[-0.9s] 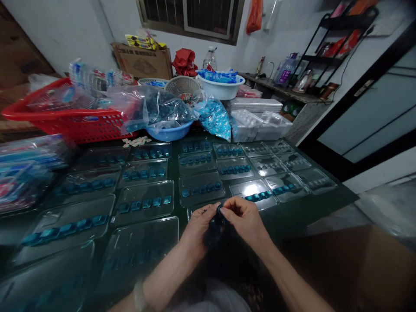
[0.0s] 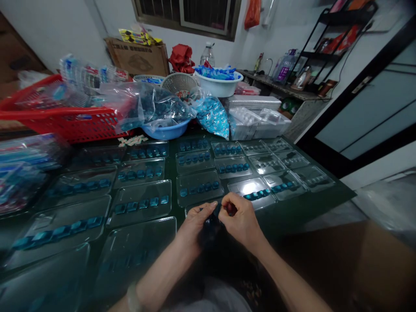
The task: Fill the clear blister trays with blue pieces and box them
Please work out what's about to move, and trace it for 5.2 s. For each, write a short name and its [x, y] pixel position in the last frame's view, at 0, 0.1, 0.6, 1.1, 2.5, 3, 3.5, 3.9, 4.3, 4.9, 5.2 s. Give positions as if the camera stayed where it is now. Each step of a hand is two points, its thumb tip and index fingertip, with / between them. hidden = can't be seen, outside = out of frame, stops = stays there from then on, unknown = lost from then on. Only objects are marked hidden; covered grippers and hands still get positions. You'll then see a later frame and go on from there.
handful of blue plastic pieces: [209, 231] [210, 232] [211, 233] [210, 235] [214, 221] [215, 223] [220, 223] [217, 226] [219, 225] [220, 227] [217, 232]
blue plastic piece: [218, 210] [218, 210] [220, 213] [223, 213] [297, 180] [289, 182] stops
blue plastic piece: hidden hidden hidden hidden hidden hidden hidden [222, 210] [228, 200] [232, 206] [233, 210]
left hand: [216, 204]/[217, 212] [217, 206]/[219, 214] [219, 209]/[218, 216] [221, 209]/[220, 212] [227, 202]/[226, 204] [226, 199]/[229, 205] [224, 197]/[228, 205] [225, 198]/[229, 204] [224, 203]/[228, 205] stops
right hand: [225, 209]/[225, 212] [226, 210]/[226, 212] [228, 210]/[227, 199] [228, 219]/[224, 210] [300, 179]/[298, 179] [295, 182]/[293, 182] [237, 216]/[229, 208] [225, 215]/[224, 214] [233, 199]/[230, 202] [233, 206]/[233, 209] [236, 216]/[228, 207]

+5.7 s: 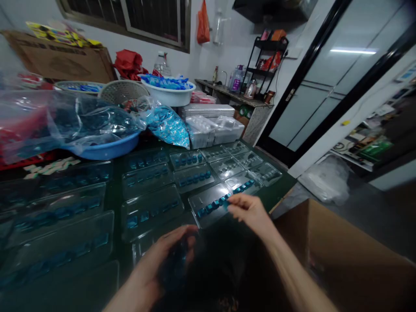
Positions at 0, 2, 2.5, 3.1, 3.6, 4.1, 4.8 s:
handful of blue plastic pieces: [174, 263] hidden [145, 263] [147, 263] [138, 283] [140, 274] [140, 267]
blue plastic piece: [226, 203] [245, 190] stops
blue plastic piece: hidden hidden [159, 225] [156, 231] [154, 241] [156, 237] [152, 239]
right hand: [230, 206]/[229, 200] [141, 261]/[131, 261] [165, 222]/[163, 215] [161, 227]/[162, 222] [159, 236]/[158, 233] [161, 233]/[157, 231] [159, 236]/[163, 241]

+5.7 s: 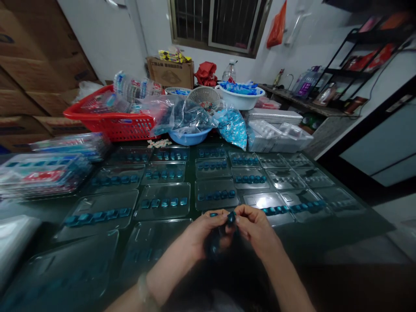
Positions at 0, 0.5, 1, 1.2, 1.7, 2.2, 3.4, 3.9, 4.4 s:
handful of blue plastic pieces: [214, 243] [213, 247] [207, 255] [207, 259] [208, 263] [211, 249] [191, 211] [210, 216] [218, 229]
blue plastic piece: [231, 218] [233, 227] [232, 230] [233, 233] [232, 229] [231, 220] [276, 177] [246, 182] [239, 205]
left hand: [229, 215]/[230, 223] [228, 221]/[225, 226] [226, 225]/[226, 229] [226, 229]/[225, 233] [223, 227]/[223, 236] [225, 218]/[225, 228] [204, 195]/[203, 199] [221, 188]/[223, 186] [233, 207]/[234, 212]
right hand: [235, 217]/[236, 221] [235, 225]/[239, 228] [237, 227]/[239, 230] [237, 230]/[240, 234] [242, 227]/[240, 222] [236, 228]/[232, 219] [277, 175]/[278, 175] [254, 185]/[251, 178] [246, 209]/[243, 202]

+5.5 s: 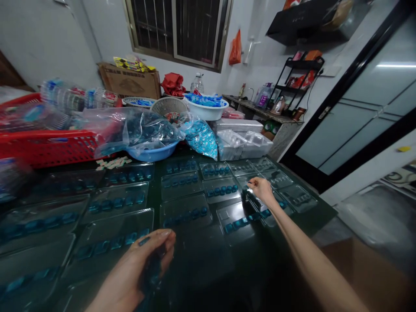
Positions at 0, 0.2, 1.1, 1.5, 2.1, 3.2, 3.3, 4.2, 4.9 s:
handful of blue plastic pieces: [152, 271] [154, 266] [170, 263] [174, 267] [171, 259] [173, 269] [167, 278] [183, 277] [194, 267]
blue plastic piece: hidden hidden [179, 244] [188, 238] [180, 231] [186, 241] [188, 242] [196, 251] [213, 231]
left hand: [171, 234]/[170, 232] [171, 232]/[170, 231] [175, 233]/[182, 235] [183, 235]/[184, 239] [175, 230]/[179, 232] [183, 242]/[187, 239] [184, 245]/[186, 246] [193, 245]/[188, 257] [203, 231]/[206, 244]
right hand: [249, 184]/[250, 183] [247, 184]/[249, 184] [187, 245]/[180, 246] [194, 234]/[190, 235] [188, 236]/[181, 227] [190, 243]/[194, 241] [191, 241]/[195, 242] [202, 247]/[203, 239] [225, 229]/[223, 223]

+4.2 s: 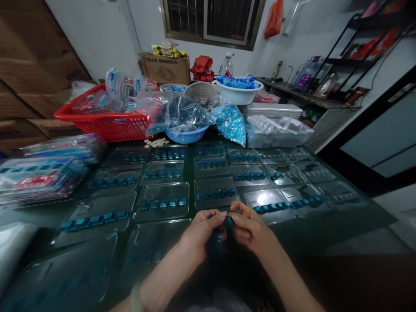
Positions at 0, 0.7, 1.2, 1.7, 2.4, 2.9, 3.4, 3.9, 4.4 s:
handful of blue plastic pieces: [218, 235] [226, 230] [206, 219] [206, 216] [205, 207] [218, 223] [221, 228] [223, 219] [220, 217]
blue plastic piece: [228, 218] [243, 206] [282, 173] stops
blue plastic piece: hidden hidden hidden hidden [215, 213] [230, 204] [236, 207] [300, 174] [289, 171]
left hand: [225, 213]/[221, 222] [234, 204]/[236, 215] [217, 197]/[218, 200] [215, 195]/[219, 199] [206, 190]/[209, 190] [224, 203]/[227, 204] [231, 205]/[232, 211] [233, 198]/[235, 204] [231, 198]/[232, 202]
right hand: [234, 216]/[233, 211] [254, 206]/[252, 201] [283, 170]/[285, 172] [282, 173]/[284, 168] [222, 220]/[219, 212] [231, 209]/[230, 211] [239, 216]/[236, 208] [297, 175]/[298, 176] [290, 168]/[293, 171]

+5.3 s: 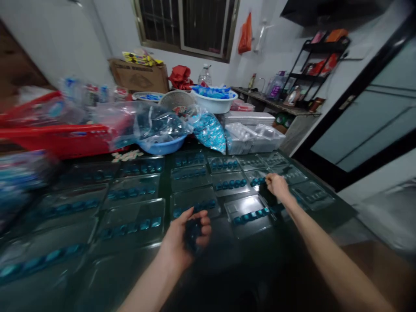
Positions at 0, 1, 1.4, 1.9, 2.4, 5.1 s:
handful of blue plastic pieces: [192, 233] [194, 233] [199, 248] [200, 249] [203, 248] hidden
blue plastic piece: hidden [208, 226] [211, 229] [220, 235] [221, 236] [271, 177]
left hand: [198, 209]/[205, 212] [192, 210]/[200, 213] [207, 225]/[213, 225] [215, 232]/[214, 234] [218, 234]/[214, 242] unknown
right hand: [268, 178]/[268, 178] [212, 235]/[212, 226] [216, 234]/[218, 229] [224, 234]/[225, 235] [226, 232]/[226, 228] [272, 175]/[273, 177]

